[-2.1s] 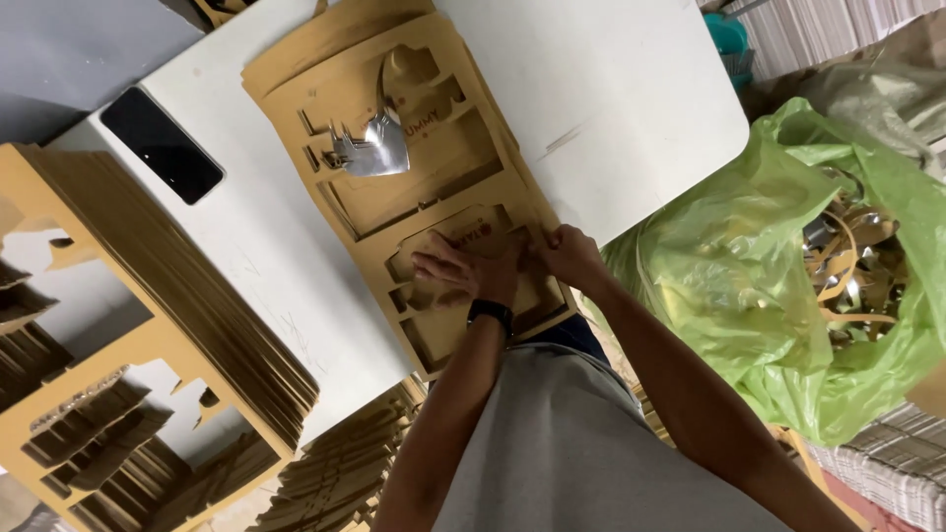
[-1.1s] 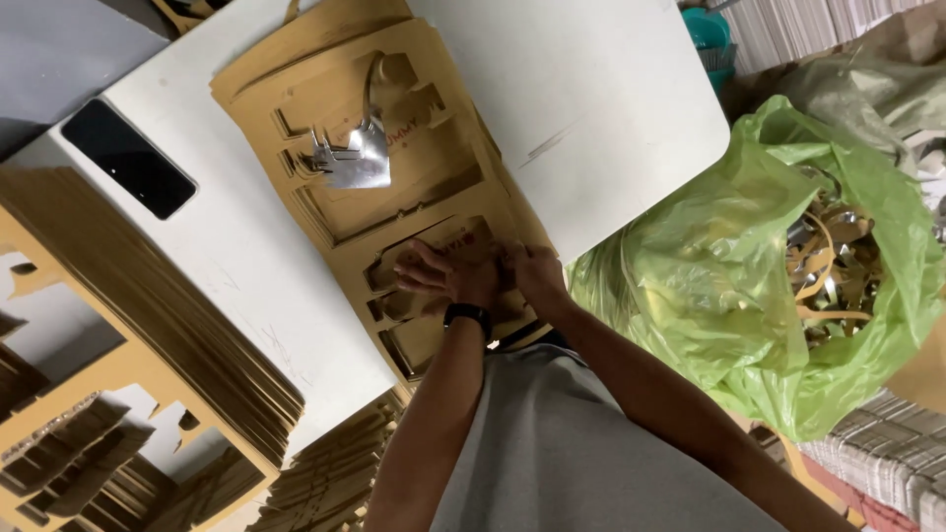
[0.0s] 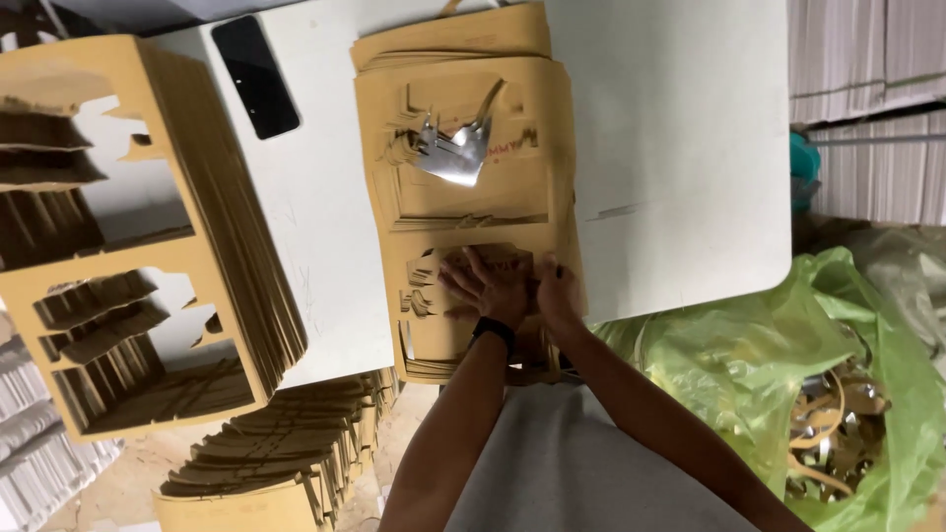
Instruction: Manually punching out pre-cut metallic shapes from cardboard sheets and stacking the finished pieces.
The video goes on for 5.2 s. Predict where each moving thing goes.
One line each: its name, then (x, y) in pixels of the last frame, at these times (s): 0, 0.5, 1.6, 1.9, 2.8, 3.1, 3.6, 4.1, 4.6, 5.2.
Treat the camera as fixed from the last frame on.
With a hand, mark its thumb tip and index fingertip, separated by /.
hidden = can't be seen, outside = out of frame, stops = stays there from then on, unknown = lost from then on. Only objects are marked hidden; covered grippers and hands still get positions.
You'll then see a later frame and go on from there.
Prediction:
bundle of brown cut-out cardboard frames: (470, 233) (478, 237) (484, 217) (484, 220) (468, 246) (447, 337) outside outside (411, 460) (247, 385)
left hand: (528, 257)/(462, 245) (530, 256)/(463, 248) (532, 291)/(468, 247) (440, 245)/(423, 196) (380, 336)/(354, 278) outside outside outside outside outside
right hand: (549, 257)/(538, 276) (546, 263)/(542, 286) (569, 243)/(564, 270) (572, 258)/(557, 270) (610, 273)/(593, 299) (614, 339)/(592, 341) (471, 514)/(439, 467) outside/(411, 528) (496, 490)/(473, 442) (346, 445)/(309, 352)

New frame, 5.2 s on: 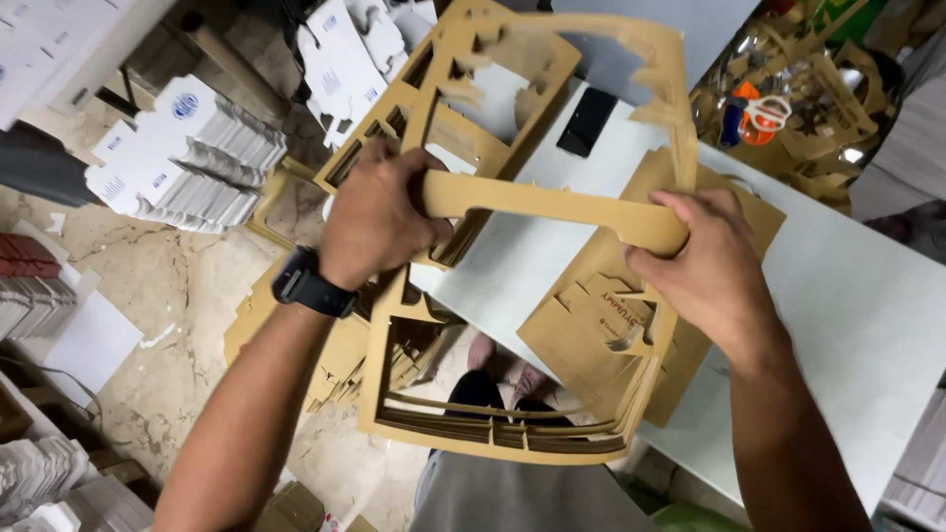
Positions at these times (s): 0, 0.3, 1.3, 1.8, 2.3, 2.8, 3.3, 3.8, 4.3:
bundle of brown cut-out cardboard frames: (547, 204) (535, 175) (460, 44) (458, 144) (451, 122) stops
bunch of brown printed box blanks: (594, 337) (594, 337) (594, 337) (594, 337) (594, 337) (601, 353) (603, 361) (618, 385) (420, 414)
left hand: (437, 242)/(441, 179) (438, 189)/(442, 132) (369, 15)/outside (403, 122)/(416, 97) (401, 113)/(414, 43) (533, 319)/(545, 293) (554, 349)/(532, 326) (570, 391)/(562, 380) (376, 486)/(278, 454)
right hand: (633, 251)/(655, 196) (613, 224)/(639, 171) (514, 71)/(549, 40) (479, 161)/(506, 148) (471, 137)/(522, 118) (645, 385)/(669, 399) (637, 390)/(660, 408) (674, 411)/(676, 400) (479, 391)/(467, 386)

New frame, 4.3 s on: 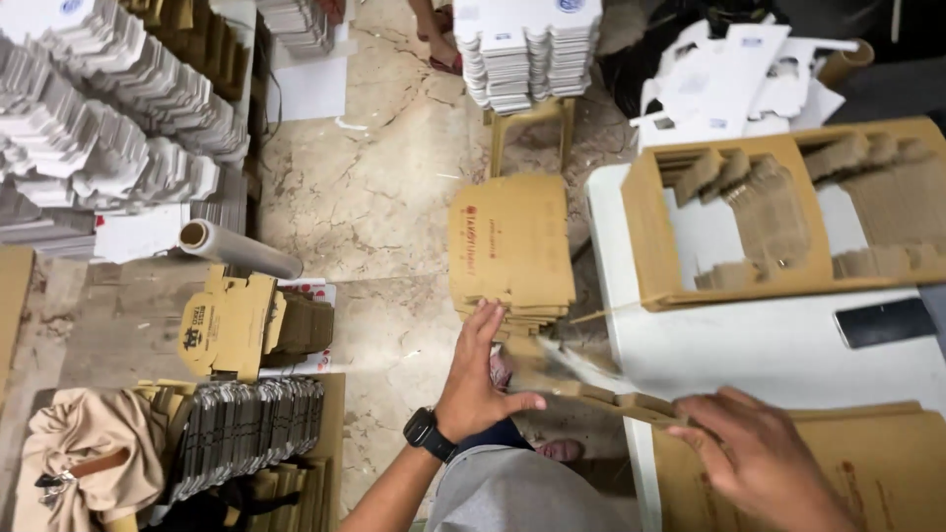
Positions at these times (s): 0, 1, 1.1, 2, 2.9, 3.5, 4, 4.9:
bunch of brown printed box blanks: (591, 387) (512, 238) (511, 239) (496, 236) stops
batch of unpunched brown printed sheets: (813, 480) (813, 480) (813, 480) (813, 480) (816, 525) (777, 512) (799, 512) (805, 511)
left hand: (544, 406)/(501, 308) (497, 170)/(489, 155) (537, 162)/(530, 147) (595, 267)/(601, 274) (707, 493)/(686, 457) (646, 462)/(646, 436) (649, 447)/(645, 434) (635, 454)/(646, 445)
right hand: (684, 430)/(680, 416) (561, 274)/(567, 314) (567, 279)/(551, 317) (608, 454)/(617, 456) outside outside outside outside

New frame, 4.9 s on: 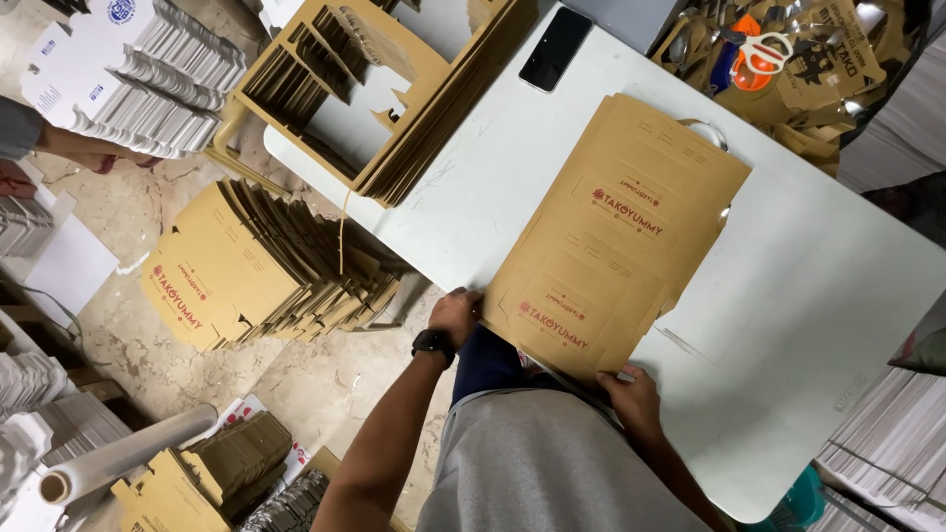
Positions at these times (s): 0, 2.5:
left hand: (478, 316)/(482, 302) (519, 301)/(498, 294)
right hand: (595, 371)/(622, 369) (611, 432)/(565, 516)

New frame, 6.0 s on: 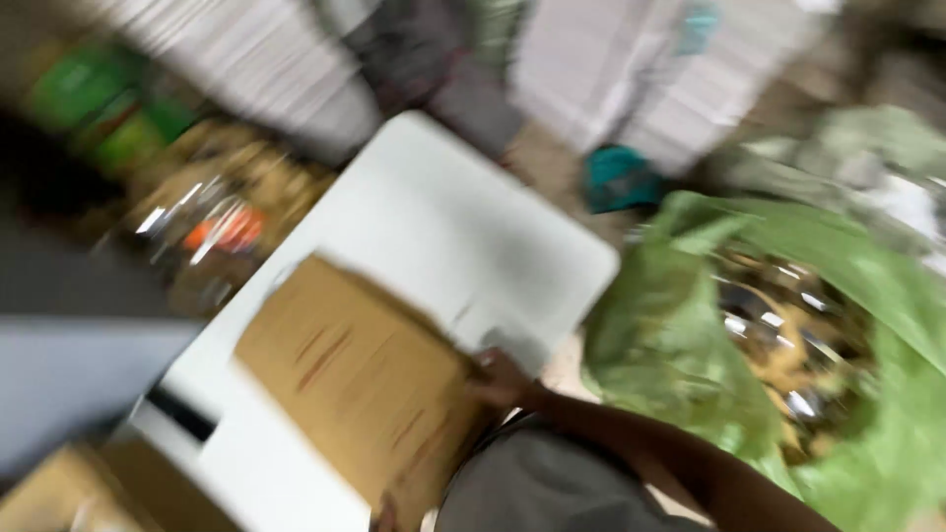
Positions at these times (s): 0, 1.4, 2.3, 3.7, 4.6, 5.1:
batch of unpunched brown printed sheets: (362, 381) (319, 390) (319, 329) (353, 377) (354, 372) (355, 368)
right hand: (462, 386)/(470, 371) (411, 367)/(392, 345) (334, 284)/(365, 278) (501, 400)/(464, 350) (396, 493)/(413, 480) (364, 397)/(348, 383)

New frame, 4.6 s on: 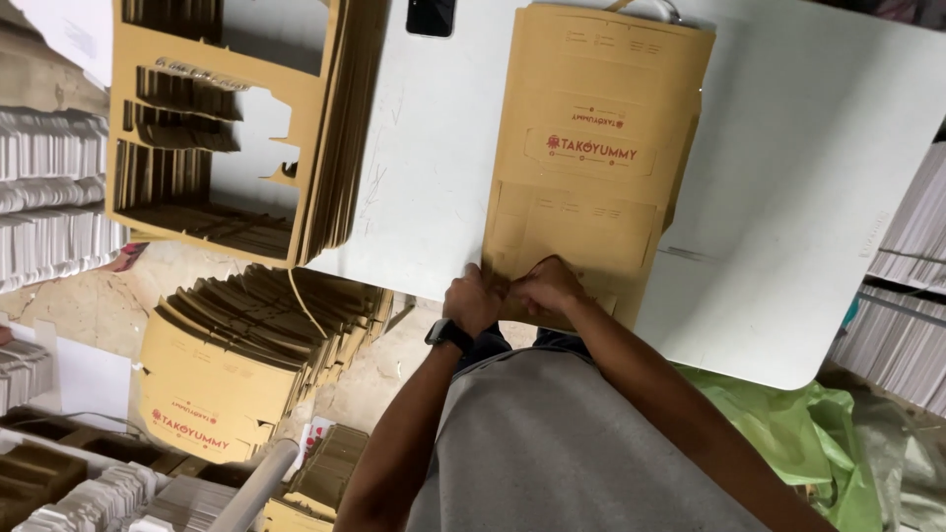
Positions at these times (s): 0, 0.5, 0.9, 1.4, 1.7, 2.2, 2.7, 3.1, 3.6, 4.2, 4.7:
left hand: (500, 288)/(480, 283) (499, 280)/(484, 276) (507, 282)/(486, 279) (509, 284)/(488, 275) (510, 280)/(485, 272) (500, 285)/(478, 279) (504, 280)/(482, 279) (514, 275)/(494, 274) (516, 288)/(497, 272) (500, 243)/(488, 257) (519, 244)/(495, 255)
right hand: (506, 292)/(524, 303) (583, 213)/(593, 189) (595, 195)/(616, 154) (591, 200)/(610, 157) (511, 292)/(530, 302) (511, 288)/(524, 297) (510, 290)/(524, 296) (520, 284)/(526, 294) (512, 278)/(520, 285) (500, 205)/(518, 233) (510, 239)/(521, 261)

